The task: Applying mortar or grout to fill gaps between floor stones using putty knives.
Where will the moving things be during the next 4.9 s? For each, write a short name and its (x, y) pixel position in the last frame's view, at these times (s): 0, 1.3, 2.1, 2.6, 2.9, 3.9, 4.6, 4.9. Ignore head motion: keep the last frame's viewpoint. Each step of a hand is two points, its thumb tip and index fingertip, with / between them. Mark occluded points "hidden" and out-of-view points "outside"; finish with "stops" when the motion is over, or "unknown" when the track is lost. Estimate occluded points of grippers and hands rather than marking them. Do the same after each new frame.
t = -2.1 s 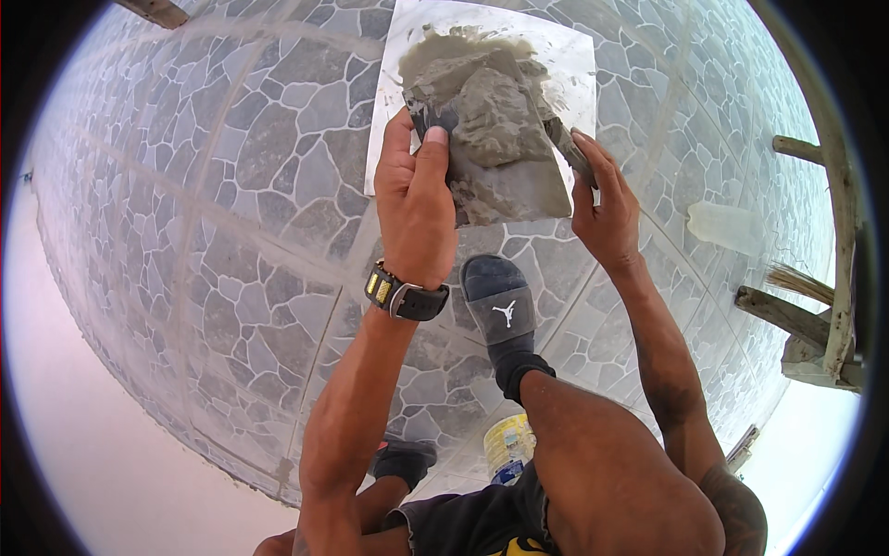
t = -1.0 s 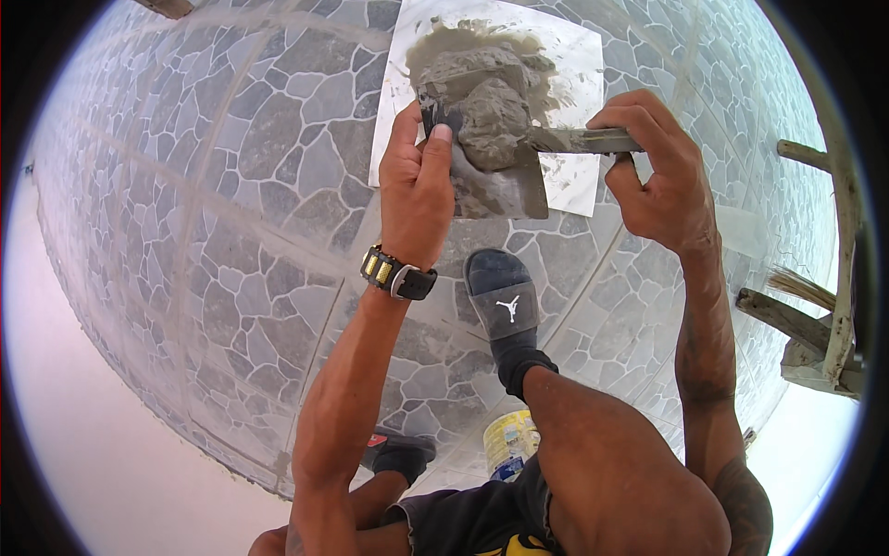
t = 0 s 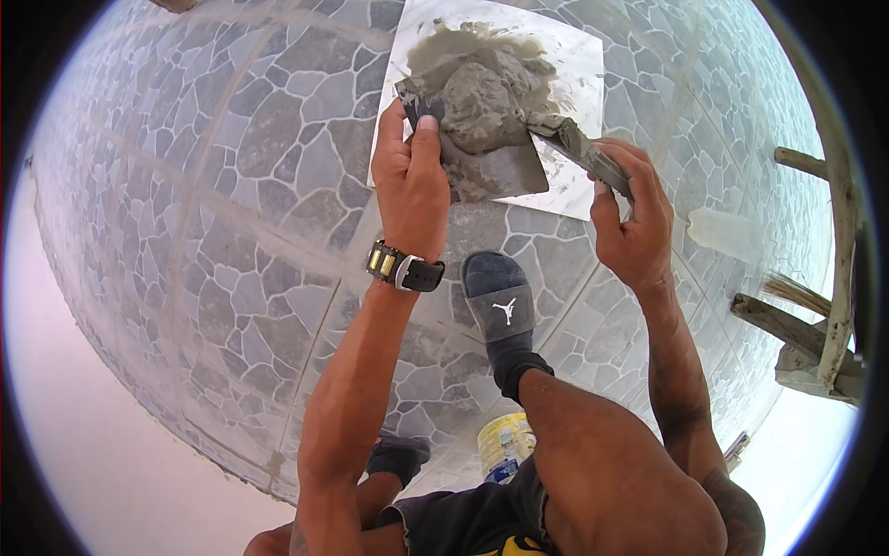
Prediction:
wide metal putty knife: (475, 132) hidden outside outside outside outside outside outside
small black putty knife: (588, 157) hidden hidden hidden hidden hidden outside outside

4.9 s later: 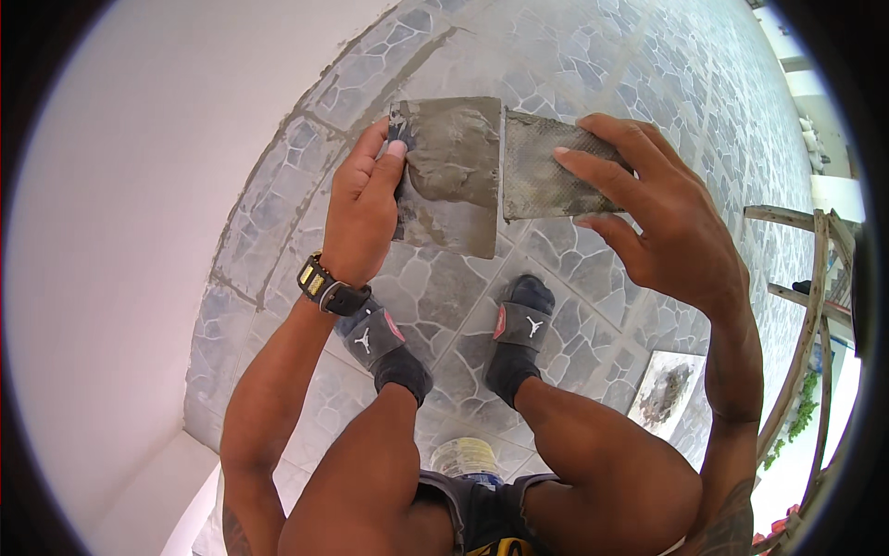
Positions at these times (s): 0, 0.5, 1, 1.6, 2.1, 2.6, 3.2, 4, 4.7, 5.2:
wide metal putty knife: (446, 175) (444, 139) (478, 101) (459, 153) (463, 160) (452, 168) (456, 186) (475, 219) (481, 217) (488, 220)
small black putty knife: (563, 167) (503, 129) (588, 121) (587, 110) (589, 116) (586, 125) (576, 151) (565, 187) (541, 201) (546, 209)
left hand: (395, 145)/(405, 120) (411, 120)/(421, 104) (448, 81)/(445, 76) (427, 136)/(426, 131) (430, 142)/(429, 136) (417, 150)/(414, 144) (419, 169)/(418, 161) (439, 203)/(436, 185) (450, 199)/(452, 181) (458, 204)/(458, 186)
right hand: (605, 218)/(571, 157) (541, 160)/(504, 119) (604, 127)/(594, 117) (596, 121)/(589, 105) (599, 129)/(588, 111) (598, 143)/(586, 123) (587, 165)/(573, 143) (580, 202)/(567, 177) (570, 225)/(535, 195) (582, 225)/(547, 201)

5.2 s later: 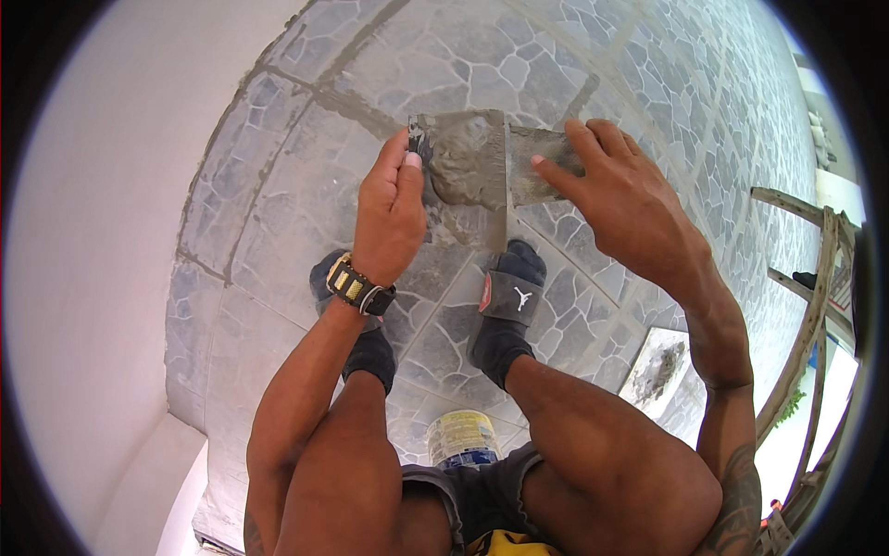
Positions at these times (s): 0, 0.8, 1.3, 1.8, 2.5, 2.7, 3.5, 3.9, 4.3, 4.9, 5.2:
wide metal putty knife: (460, 178) (386, 207) (382, 226) (383, 236) (376, 238) (369, 233) (353, 238) (346, 234) (305, 234) (264, 236) (255, 243)
small black putty knife: (547, 165) (544, 152) (531, 181) (512, 201) (507, 217) (498, 211) (426, 208) (395, 210) (401, 199) (360, 144) (364, 146)
left hand: (414, 156)/(416, 130) (331, 199)/(338, 174) (329, 216)/(335, 192) (332, 225)/(340, 199) (325, 231)/(330, 203) (317, 226)/(323, 201) (309, 228)/(319, 204) (306, 227)/(312, 196) (260, 239)/(263, 218) (225, 248)/(228, 227) (218, 253)/(222, 233)
right hand: (598, 191)/(548, 154) (559, 173)/(546, 144) (549, 200)/(534, 167) (525, 228)/(515, 194) (521, 241)/(511, 212) (513, 235)/(502, 206) (471, 243)/(417, 204) (446, 232)/(384, 208) (448, 212)/(401, 188) (388, 137)/(357, 140) (394, 139)/(359, 140)

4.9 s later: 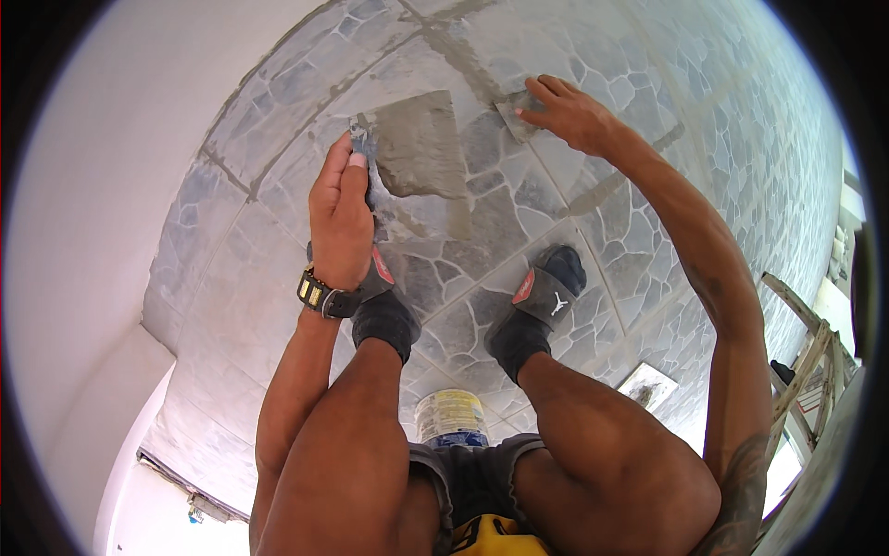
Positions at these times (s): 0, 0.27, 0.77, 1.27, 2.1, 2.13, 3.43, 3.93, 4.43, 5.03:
wide metal putty knife: (414, 167) (397, 170) (408, 189) (405, 225) (423, 229) (424, 228) (475, 226) (481, 229) (473, 224) (434, 194)
small black putty knife: (522, 111) (525, 114) (519, 129) (543, 166) (583, 229) (584, 232) (587, 217) (594, 215) (571, 221) (501, 89)
left hand: (355, 161)/(356, 136) (340, 165)/(342, 141) (350, 182)/(355, 155) (342, 220)/(348, 188) (364, 215)/(370, 181) (366, 214)/(375, 182) (423, 211)/(429, 179) (432, 215)/(426, 182) (420, 213)/(419, 178) (375, 185)/(378, 153)
right hand: (554, 118)/(521, 105) (559, 124)/(526, 106) (551, 133)/(520, 117) (575, 173)/(541, 158) (595, 231)/(585, 219) (594, 234)/(585, 230) (573, 248)/(581, 235) (581, 247)/(591, 234) (565, 254)/(572, 240) (527, 93)/(520, 83)

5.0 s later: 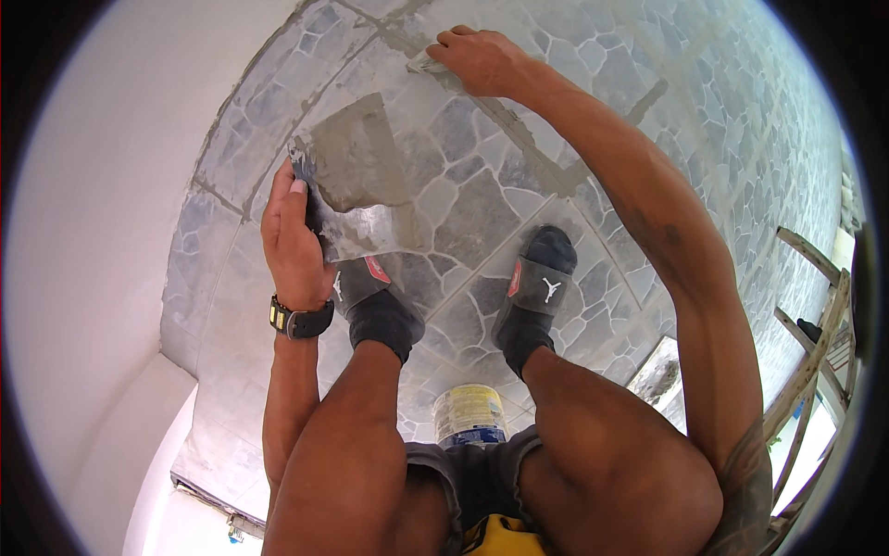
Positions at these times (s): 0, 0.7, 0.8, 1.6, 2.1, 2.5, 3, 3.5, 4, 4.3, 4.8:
wide metal putty knife: (358, 181) (374, 147) (378, 150) (516, 163) (579, 134) (568, 131) (612, 128) (543, 93) (541, 73) (529, 102) (484, 179)
small black putty knife: (433, 68) (550, 175) (555, 184) (651, 192) (640, 194) (626, 177) (688, 128) (682, 62) (659, 82) (635, 117) (577, 208)
left hand: (295, 184)/(303, 154) (291, 150)/(303, 121) (289, 152)/(310, 123) (461, 140)/(472, 114) (522, 108)/(535, 79) (504, 110)/(511, 71) (551, 103)/(555, 67) (488, 67)/(487, 50) (487, 49)/(490, 36) (467, 79)/(471, 54) (411, 167)/(412, 131)
right hand: (460, 66)/(452, 57) (573, 200)/(559, 180) (580, 209)/(566, 188) (667, 221)/(656, 187) (652, 237)/(674, 199) (645, 215)/(655, 179) (695, 146)/(696, 126) (691, 72)/(687, 63) (668, 96)/(663, 88) (645, 132)/(642, 123) (591, 229)/(585, 207)

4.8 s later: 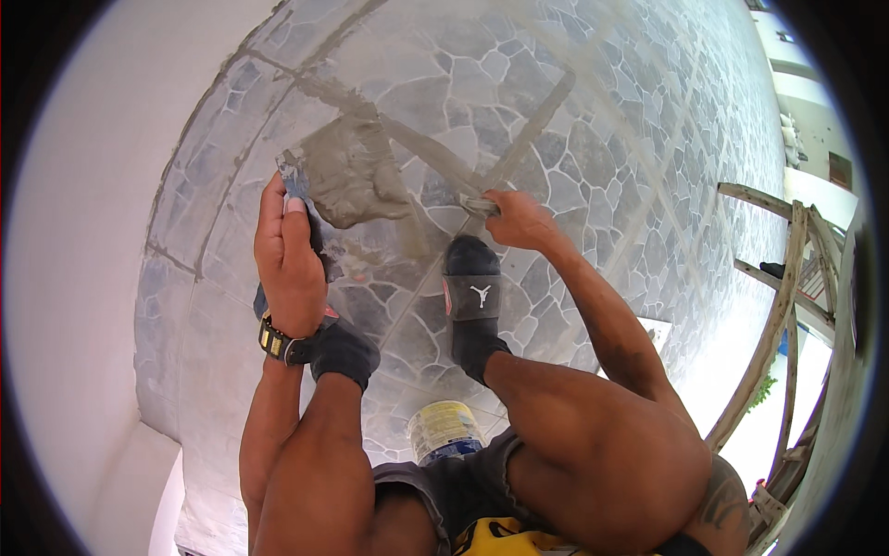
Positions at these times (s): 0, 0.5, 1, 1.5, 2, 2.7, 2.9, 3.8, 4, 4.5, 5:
wide metal putty knife: (358, 199) (349, 191) (369, 181) (360, 168) (352, 176) (346, 187) (350, 194) (318, 201) (319, 209) (346, 209) (379, 210)
small black putty knife: (479, 206) (486, 184) (493, 166) (428, 194) (462, 187) (493, 192) (496, 187) (468, 253) (451, 232) (448, 197) (437, 204)
left hand: (294, 203)/(298, 172) (299, 190)/(302, 167) (315, 180)/(326, 150) (306, 169)/(314, 133) (296, 179)/(303, 143) (294, 186)/(296, 153) (300, 186)/(308, 155) (266, 200)/(279, 169) (272, 208)/(278, 175) (301, 202)/(307, 170) (334, 193)/(341, 158)
right hand: (496, 222)/(489, 203) (518, 192)/(492, 174) (508, 206)/(508, 160) (462, 226)/(433, 192) (492, 214)/(471, 176) (524, 203)/(485, 181) (549, 170)/(489, 175) (507, 270)/(474, 239) (476, 281)/(450, 212) (479, 244)/(448, 185) (481, 238)/(441, 202)

